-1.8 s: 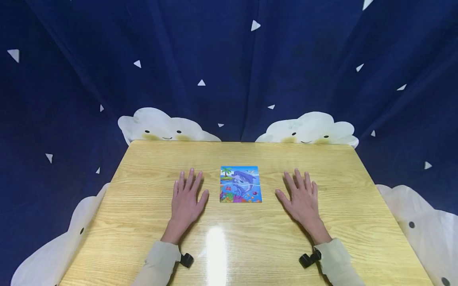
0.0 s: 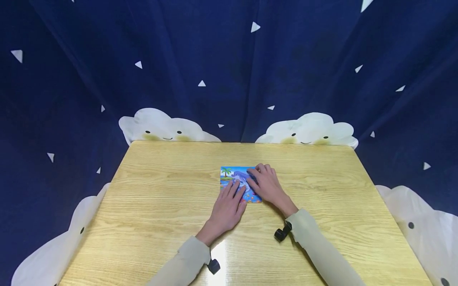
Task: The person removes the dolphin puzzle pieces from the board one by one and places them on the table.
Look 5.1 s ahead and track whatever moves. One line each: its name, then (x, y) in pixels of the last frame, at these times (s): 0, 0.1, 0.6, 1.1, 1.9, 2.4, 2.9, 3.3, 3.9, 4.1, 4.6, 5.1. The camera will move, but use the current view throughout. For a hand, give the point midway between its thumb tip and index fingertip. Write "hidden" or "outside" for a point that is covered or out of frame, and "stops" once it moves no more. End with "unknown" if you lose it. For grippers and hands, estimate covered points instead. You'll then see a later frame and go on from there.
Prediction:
right hand: (249, 174) (246, 174) (235, 173) stops

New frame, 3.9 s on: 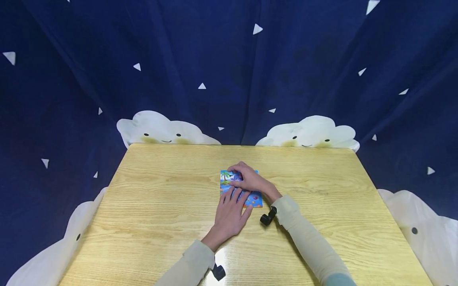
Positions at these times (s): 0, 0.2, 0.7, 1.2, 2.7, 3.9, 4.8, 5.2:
palm tree puzzle piece: (228, 176) (228, 176) (229, 176) (228, 177) (237, 174) (269, 164) stops
right hand: (230, 177) (230, 177) (231, 177) (232, 177) (241, 175) (273, 166) stops

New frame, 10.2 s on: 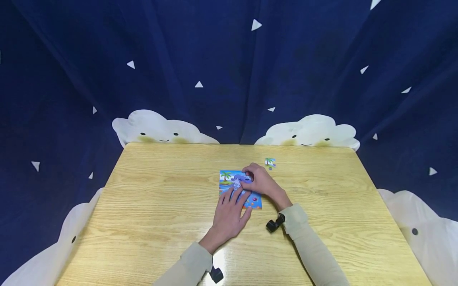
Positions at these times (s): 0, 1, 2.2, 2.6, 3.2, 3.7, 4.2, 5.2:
purple dolphin head puzzle piece: (240, 176) (244, 176) (282, 165) (286, 163) stops
right hand: (243, 178) (248, 177) (286, 165) (290, 164) (289, 164) (289, 162) (267, 174) (254, 178)

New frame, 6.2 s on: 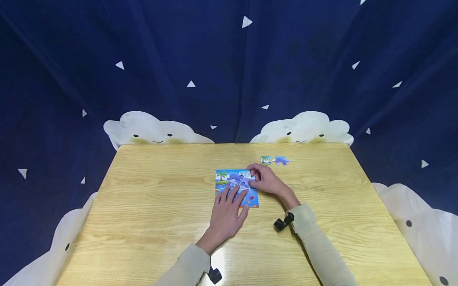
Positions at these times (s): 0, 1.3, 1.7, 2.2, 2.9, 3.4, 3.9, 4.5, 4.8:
blue sky and dolphin back corner puzzle piece: (246, 176) (246, 176) (248, 176) (250, 176) (273, 167) (288, 162) (294, 161) stops
right hand: (249, 176) (250, 177) (251, 177) (253, 176) (278, 168) (293, 163) (299, 161) stops

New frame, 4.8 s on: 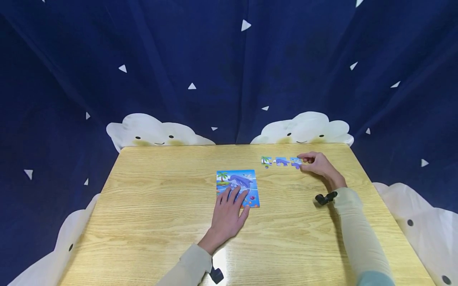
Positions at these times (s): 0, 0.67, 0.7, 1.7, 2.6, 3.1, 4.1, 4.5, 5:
left hand: (250, 198) (248, 198) (248, 198) (247, 203) (251, 210) stops
right hand: (301, 162) (300, 164) (299, 164) (236, 182) (231, 188) stops

